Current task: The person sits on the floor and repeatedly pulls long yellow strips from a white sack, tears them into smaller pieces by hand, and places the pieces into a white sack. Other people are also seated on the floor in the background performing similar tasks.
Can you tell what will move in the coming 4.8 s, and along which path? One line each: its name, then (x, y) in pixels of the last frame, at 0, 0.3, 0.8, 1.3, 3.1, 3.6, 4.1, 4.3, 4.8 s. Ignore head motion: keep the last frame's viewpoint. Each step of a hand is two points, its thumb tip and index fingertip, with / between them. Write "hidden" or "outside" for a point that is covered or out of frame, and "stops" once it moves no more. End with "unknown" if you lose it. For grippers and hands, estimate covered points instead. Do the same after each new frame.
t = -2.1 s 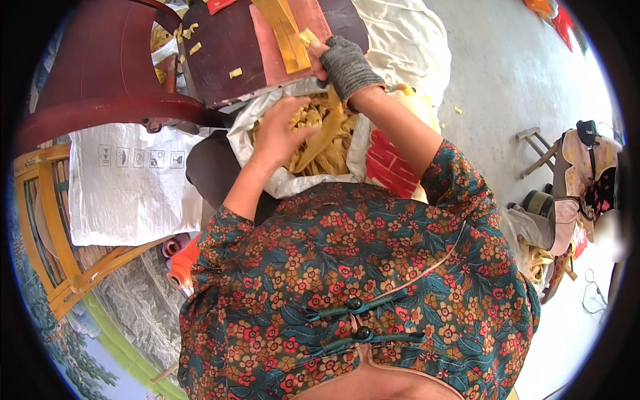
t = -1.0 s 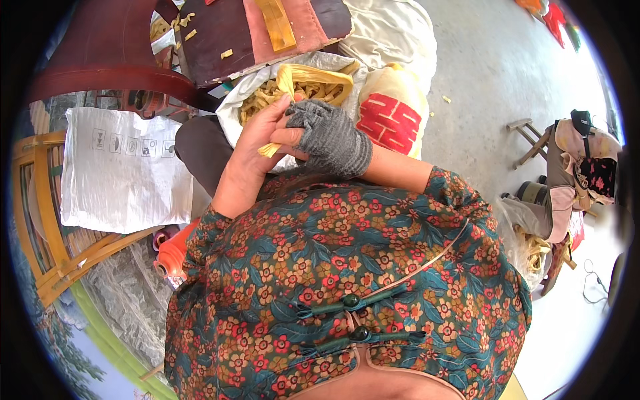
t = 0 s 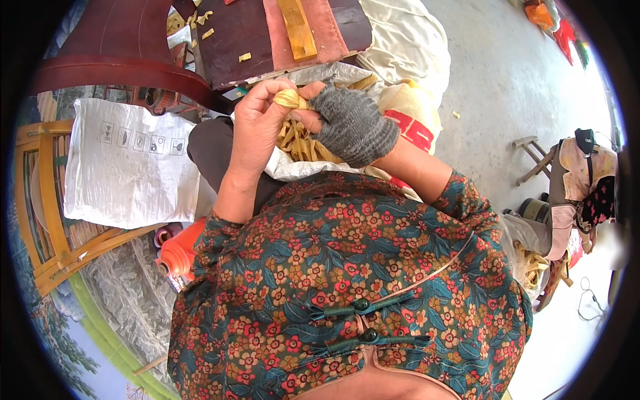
long yellow strip: (291, 99) (293, 89) (307, 77) hidden (307, 125) (309, 99) (298, 103) (294, 96) (299, 86)
left hand: (289, 96)/(296, 90) (286, 87)/(292, 81) (284, 80)/(287, 75) (296, 104)/(300, 80) (303, 97)/(319, 101) (307, 105)/(323, 105) (296, 90)/(301, 73) (294, 91)/(294, 86) (291, 87)/(292, 84)
right hand: (296, 117)/(302, 100) (303, 101)/(298, 92) (338, 47)/(320, 70) (301, 96)/(310, 105) (292, 146)/(285, 135) (308, 99)/(307, 92) (302, 80)/(297, 93) (301, 110)/(305, 93) (306, 84)/(305, 97)

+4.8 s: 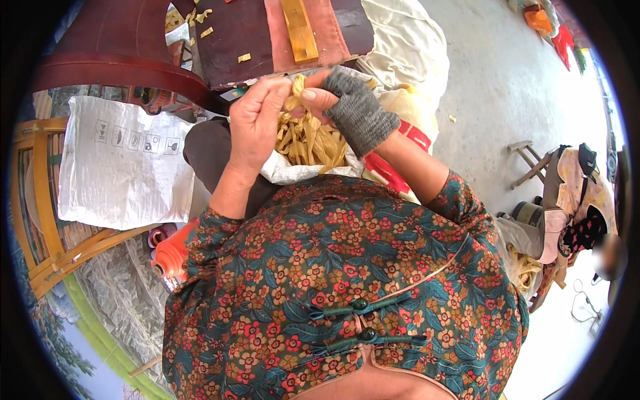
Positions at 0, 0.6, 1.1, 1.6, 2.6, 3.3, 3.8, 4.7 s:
long yellow strip: (297, 90) (299, 90) (286, 110) (296, 51) (264, 124) (299, 86) (288, 98) (316, 81)
left hand: (289, 91)/(290, 88) (277, 90)/(276, 72) (275, 98)/(278, 89) (288, 50)/(291, 52) (288, 114)/(291, 96) (288, 101)/(293, 90) (289, 99)/(288, 84) (286, 90)/(289, 86)
right hand: (304, 89)/(303, 101) (320, 82)/(332, 92) (287, 123)/(294, 118) (315, 58)/(336, 59) (290, 126)/(288, 117) (305, 87)/(307, 92) (295, 118)/(305, 104) (360, 36)/(345, 59)

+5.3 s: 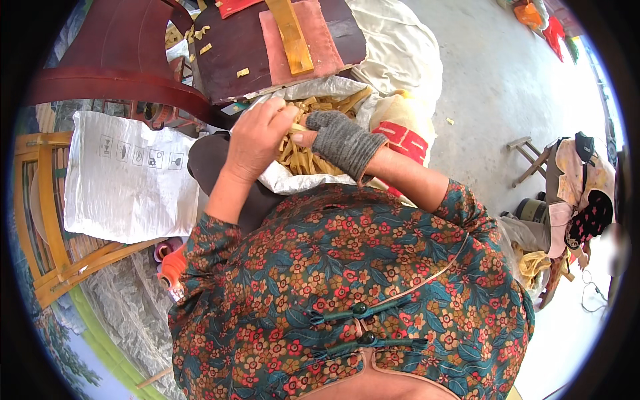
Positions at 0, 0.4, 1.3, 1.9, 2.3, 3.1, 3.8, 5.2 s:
long yellow strip: (297, 128) (279, 83) (310, 90) (303, 94) (303, 92) (302, 104) (309, 105) (290, 137)
left hand: (282, 123)/(293, 108) (267, 84)/(261, 67) (306, 102)/(322, 92) (296, 97)/(295, 82) (295, 90)/(300, 83) (292, 102)/(289, 95) (299, 100)/(300, 119) (283, 125)/(278, 120)
right hand: (295, 142)/(304, 142) (294, 106)/(299, 108) (307, 110)/(305, 98) (309, 73)/(304, 88) (298, 105)/(312, 89) (303, 122)/(304, 101) (309, 116)/(309, 99) (301, 159)/(305, 154)

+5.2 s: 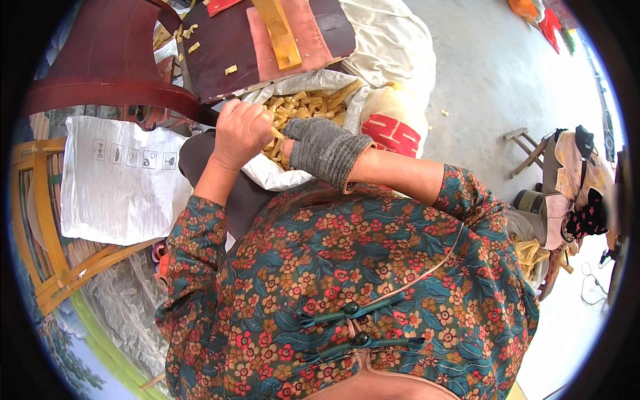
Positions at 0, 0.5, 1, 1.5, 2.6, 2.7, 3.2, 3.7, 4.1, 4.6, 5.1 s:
long yellow strip: (278, 134) (275, 71) (312, 79) (321, 126) (303, 209) (302, 226) (307, 234) (312, 242) (294, 113) (280, 108) (281, 57)
left hand: (271, 122)/(265, 118) (278, 90)/(280, 92) (296, 99)/(295, 73) (308, 125)/(316, 110) (298, 209)/(293, 207) (293, 222)/(285, 221) (304, 189)/(301, 200) (312, 254)/(296, 241) (278, 118)/(276, 102) (266, 102)/(270, 92) (274, 59)/(275, 57)
right hand: (290, 156)/(294, 151) (298, 88)/(300, 84) (323, 88)/(321, 97) (317, 121)/(319, 133) (319, 226)/(327, 209) (326, 239)/(334, 223) (323, 220)/(321, 206) (354, 241)/(353, 225) (316, 120)/(308, 125) (286, 109)/(297, 126) (298, 55)/(301, 58)

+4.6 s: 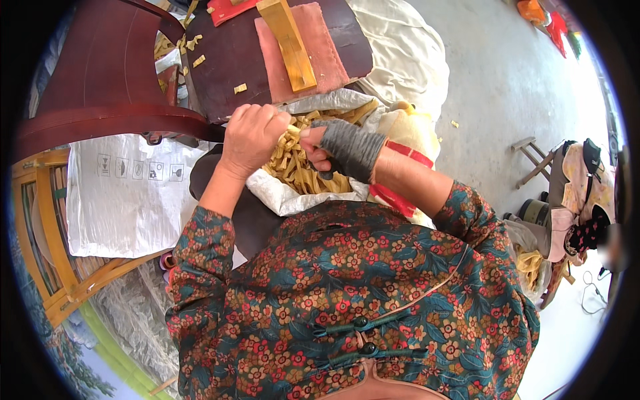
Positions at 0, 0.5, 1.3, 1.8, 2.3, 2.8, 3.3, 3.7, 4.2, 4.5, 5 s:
long yellow strip: (294, 131) (294, 79) (301, 67) (307, 86) (298, 121) (301, 112) (316, 122) (329, 131) (348, 144) (318, 128) (359, 142)
left hand: (279, 124)/(284, 114) (287, 81)/(287, 78) (287, 65)/(283, 65) (270, 95)/(281, 103) (288, 108)/(308, 118) (296, 99)/(315, 99) (312, 154)/(310, 157) (334, 205)/(320, 207) (328, 135)/(347, 131) (323, 125)/(333, 115) (357, 134)/(365, 137)
right hand: (300, 134)/(310, 150) (310, 77)/(313, 79) (315, 64)/(317, 64) (317, 88)/(305, 86) (300, 126)/(303, 143) (302, 126)/(310, 124) (306, 162)/(325, 152) (329, 203)/(350, 221) (357, 112)/(341, 145) (318, 139)/(315, 129) (357, 138)/(354, 156)

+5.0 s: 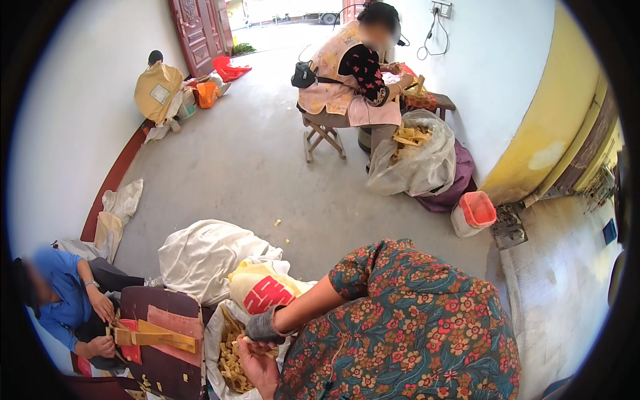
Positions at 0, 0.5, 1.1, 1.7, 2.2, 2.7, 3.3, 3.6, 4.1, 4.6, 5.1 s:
long yellow strip: (246, 341) (238, 355) (219, 385) (221, 378) hidden hidden hidden (217, 389) (230, 381) (211, 372) hidden
left hand: (239, 342)/(243, 336) (235, 351)/(234, 348) (207, 384)/(192, 377) (223, 371)/(221, 365) (251, 374)/(249, 376) (279, 391)/(281, 396) outside/(268, 398) (220, 385)/(217, 379) (210, 383)/(222, 379) (206, 378)/(208, 365) (265, 374)/(264, 378)
right hand: (243, 341)/(256, 347) (249, 363)/(255, 356) (229, 361)/(239, 356) (234, 381)/(241, 377) (256, 383)/(256, 363) outside/(286, 378) outside/(286, 395) (237, 391)/(227, 386) (239, 387)/(242, 386) (226, 378)/(240, 376) (258, 380)/(260, 361)

